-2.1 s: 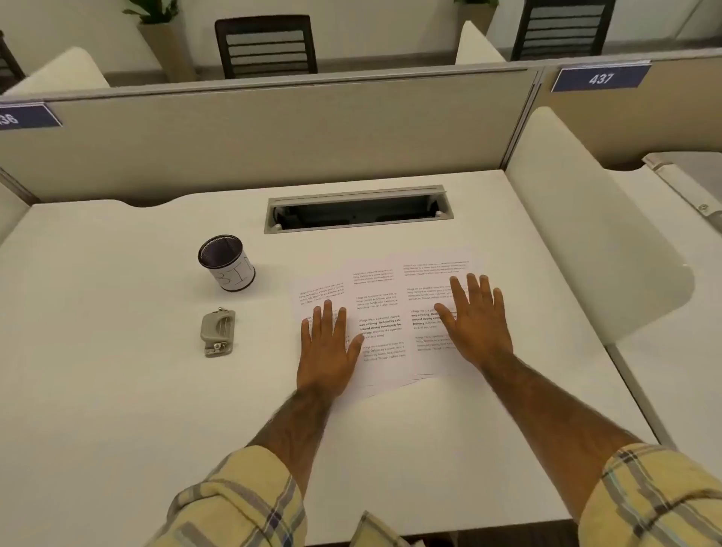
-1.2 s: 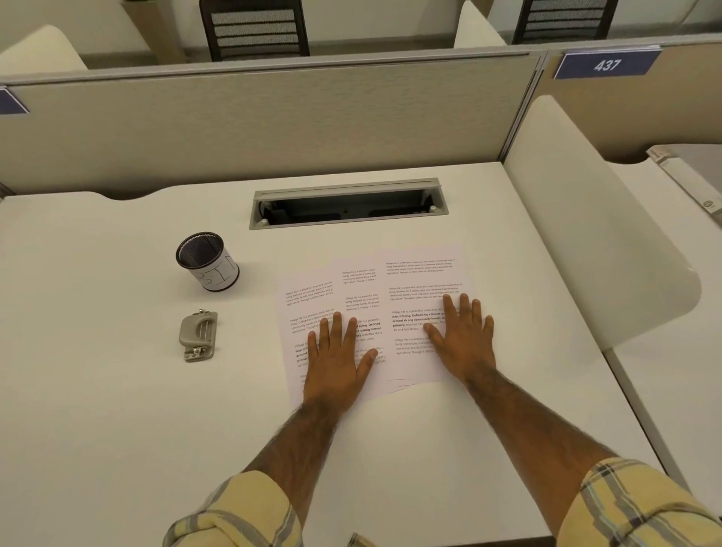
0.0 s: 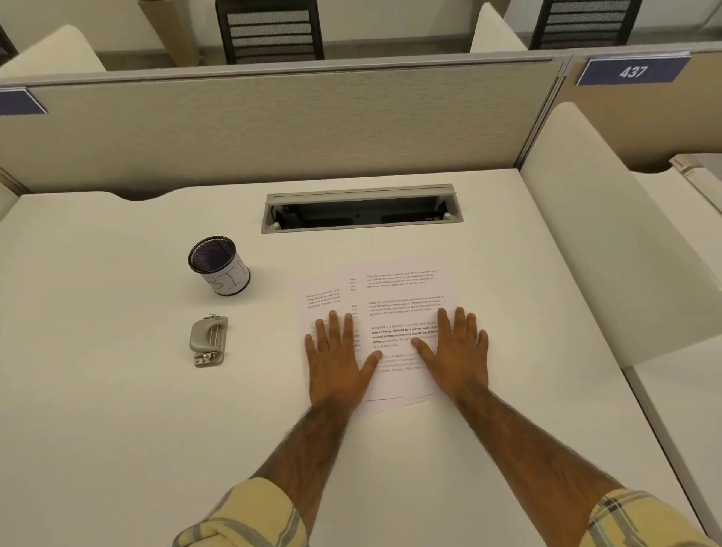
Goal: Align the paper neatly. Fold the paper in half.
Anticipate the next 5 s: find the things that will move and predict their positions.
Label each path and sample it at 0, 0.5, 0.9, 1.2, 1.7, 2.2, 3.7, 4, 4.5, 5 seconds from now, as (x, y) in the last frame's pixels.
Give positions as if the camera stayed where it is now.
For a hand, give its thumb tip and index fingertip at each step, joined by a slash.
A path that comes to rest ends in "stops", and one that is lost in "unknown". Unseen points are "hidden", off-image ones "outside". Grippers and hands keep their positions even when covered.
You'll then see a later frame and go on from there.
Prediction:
stack of printed paper sheets: (384, 333) (391, 337) (389, 336) (389, 338) (378, 346) (379, 345) (355, 358) (367, 350) (387, 262) (385, 300)
left hand: (377, 350)/(345, 315) (381, 355)/(358, 319) (381, 355)/(357, 318) (372, 356)/(350, 320) (352, 362)/(330, 325) (354, 361)/(332, 325) (324, 379)/(306, 342) (324, 353)/(294, 324) (332, 257)/(340, 256) (345, 271)/(346, 262)
right hand: (419, 335)/(446, 309) (414, 298)/(440, 257) (409, 293)/(426, 268) (431, 305)/(437, 297) (405, 298)/(414, 278) (408, 300)/(417, 272) (364, 304)/(378, 278) (403, 315)/(395, 310) (434, 268)/(431, 255) (432, 277)/(429, 261)

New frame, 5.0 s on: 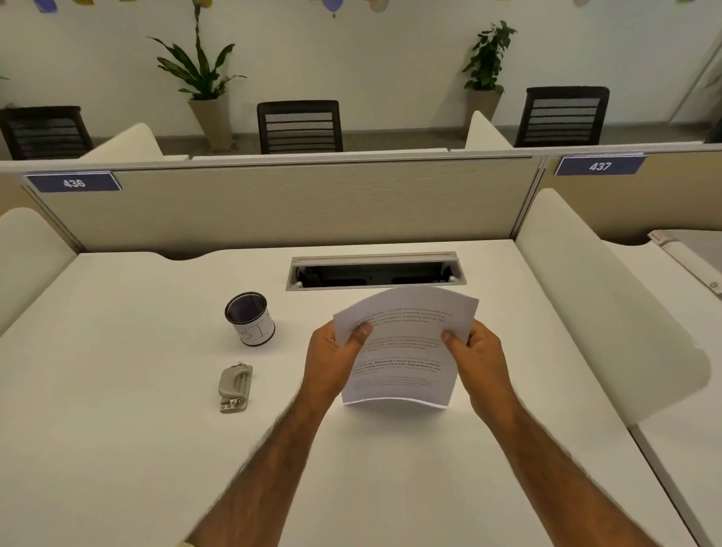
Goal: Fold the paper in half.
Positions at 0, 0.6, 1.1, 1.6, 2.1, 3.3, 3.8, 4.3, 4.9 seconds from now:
stack of printed paper sheets: (403, 347) (388, 287) (401, 320) (401, 382) (397, 382) (404, 334) (404, 333) (402, 357) (399, 365)
left hand: (370, 321)/(370, 314) (341, 282)/(339, 265) (338, 322)/(342, 314) (348, 367)/(349, 352) (349, 367)/(351, 360) (342, 324)/(291, 293) (367, 335)/(363, 321) (370, 336)/(367, 320) (371, 334)/(372, 322)
right hand: (442, 329)/(439, 315) (453, 347)/(449, 329) (466, 336)/(465, 323) (459, 371)/(461, 357) (462, 370)/(458, 362) (450, 324)/(440, 320) (440, 338)/(438, 323) (443, 343)/(443, 325) (438, 336)/(442, 319)

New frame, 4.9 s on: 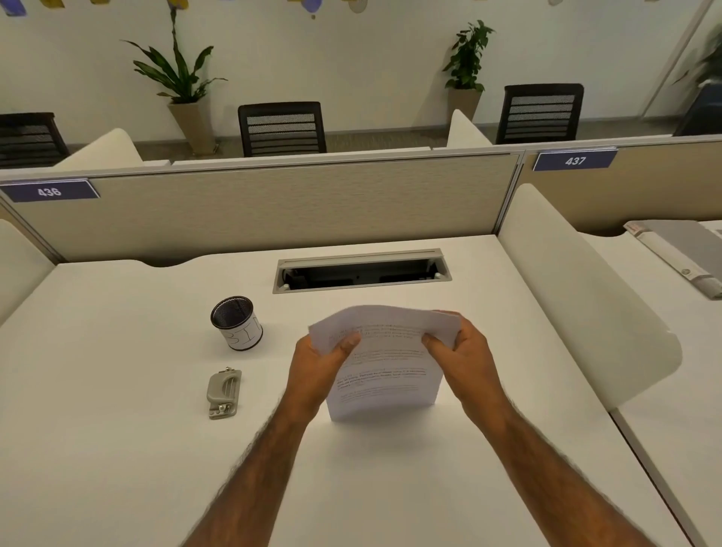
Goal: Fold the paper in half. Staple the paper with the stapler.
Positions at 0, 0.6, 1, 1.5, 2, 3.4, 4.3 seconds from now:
stack of printed paper sheets: (385, 361) (380, 360) (379, 382) (393, 389) (400, 392) (388, 403) (363, 397)
small metal hole punch: (223, 392) (223, 392) (223, 392) (223, 392) (217, 388) (306, 399) (303, 397)
left hand: (357, 332)/(357, 320) (350, 340)/(350, 329) (318, 340)/(327, 342) (210, 389)/(205, 387) (221, 380)/(220, 382) (297, 392)/(298, 393) (298, 393)/(298, 395)
right hand: (422, 331)/(425, 314) (428, 354)/(421, 341) (429, 357)/(423, 357) (439, 368)/(433, 369) (445, 373)/(440, 373) (433, 390)/(428, 392) (406, 378)/(401, 383)

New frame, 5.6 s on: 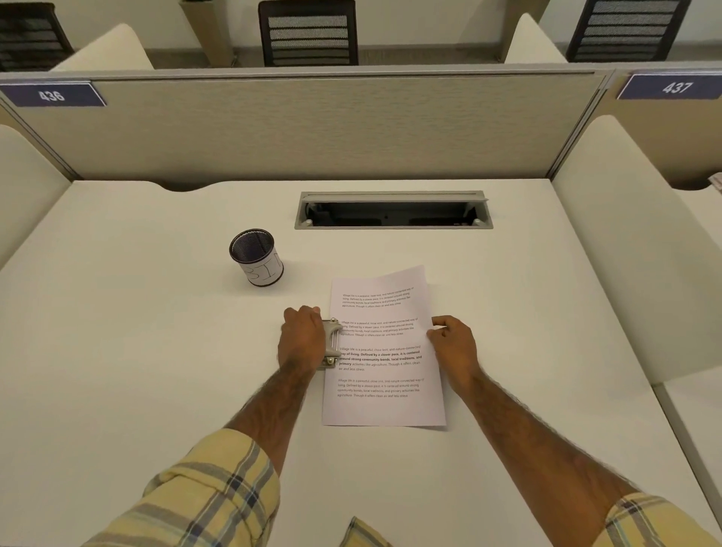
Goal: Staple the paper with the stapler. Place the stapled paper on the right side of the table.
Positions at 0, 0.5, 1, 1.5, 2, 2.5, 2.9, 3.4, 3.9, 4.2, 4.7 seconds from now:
stack of printed paper sheets: (381, 347) (381, 348) (380, 348) (380, 350) (380, 352) (381, 349) (381, 346) (392, 332) (446, 324) (460, 326) (506, 311)
small metal hole punch: (327, 343) (331, 342) (332, 357) (333, 354) (334, 355) (332, 351) (328, 342) (294, 329) (254, 333) (261, 330) (261, 330)
left hand: (312, 311)/(311, 317) (319, 296)/(302, 286) (326, 299)/(307, 286) (324, 302)/(305, 285) (324, 304)/(305, 285) (329, 302)/(316, 290) (324, 327)/(323, 335) (287, 319)/(288, 324) (249, 321)/(249, 328) (254, 313)/(238, 296) (443, 295)/(441, 291)
right hand: (433, 333)/(428, 325) (433, 333)/(427, 326) (433, 336)/(426, 328) (434, 335)/(426, 328) (432, 337)/(424, 331) (433, 335)/(426, 332) (434, 335)/(425, 329) (446, 323)/(436, 317) (502, 323)/(493, 314) (518, 324)/(508, 315) (572, 305)/(561, 296)

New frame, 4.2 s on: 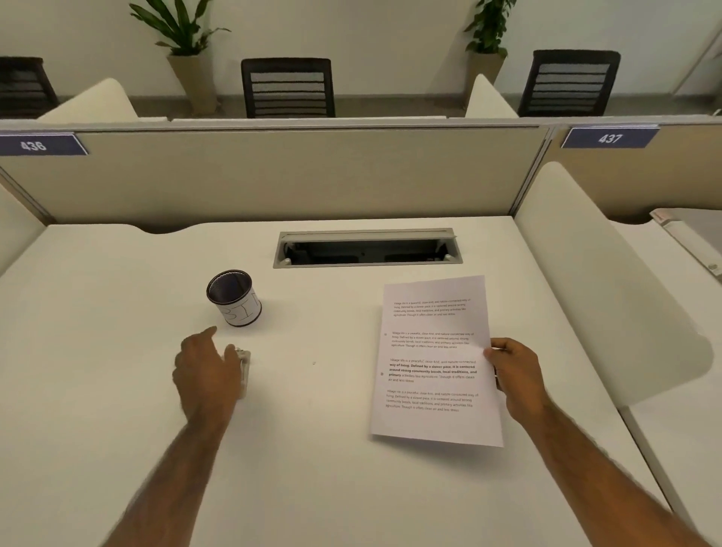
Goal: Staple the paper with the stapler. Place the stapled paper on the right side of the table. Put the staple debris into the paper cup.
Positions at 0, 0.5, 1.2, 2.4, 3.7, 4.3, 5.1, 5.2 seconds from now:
stack of printed paper sheets: (435, 359) (480, 341) (476, 332) (468, 322) stops
left hand: (230, 353)/(215, 337) (417, 329)/(416, 325) (429, 319)/(430, 322) (462, 338)/(439, 310) (400, 360)/(377, 332) (309, 416)/(281, 381) (301, 416)/(279, 380) (302, 416)/(279, 381)
right hand: (489, 355)/(479, 346) (537, 334)/(526, 326) (526, 322)/(516, 319) (482, 336)/(495, 311) (486, 341)/(497, 320) (372, 409)/(373, 383) (314, 386)/(318, 355) (316, 381)/(319, 355)

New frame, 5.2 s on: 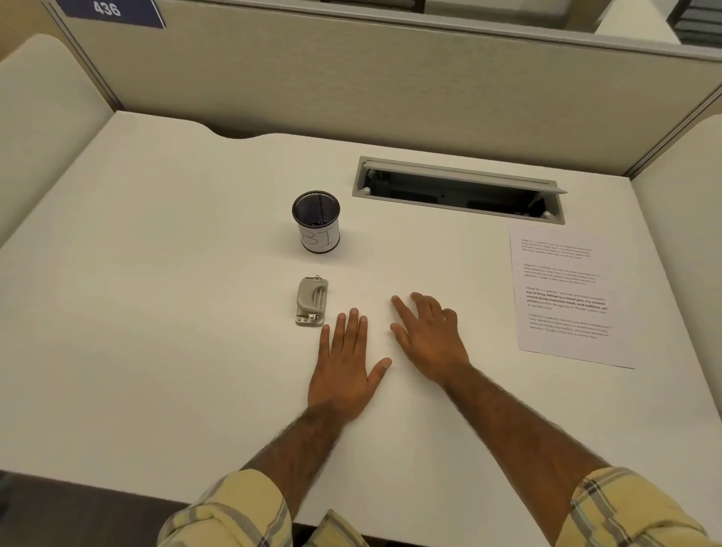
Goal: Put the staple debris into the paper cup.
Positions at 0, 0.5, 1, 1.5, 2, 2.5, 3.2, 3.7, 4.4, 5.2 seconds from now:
tiny paper scrap: (399, 308) (395, 307) (388, 298) (381, 290) (327, 207) (315, 198) hidden hidden hidden hidden
tiny paper scrap: hidden (389, 344) (389, 344) (389, 344) (389, 344) (389, 344) (389, 344) hidden hidden (408, 312)
right hand: (398, 325)/(400, 299) (398, 301)/(400, 302) (403, 306)/(399, 304) (385, 283)/(386, 285) (339, 209)/(338, 213) (324, 197)/(322, 199) (323, 198)/(324, 197) (380, 262)/(373, 259) (422, 352)/(399, 322) (413, 312)/(409, 315)

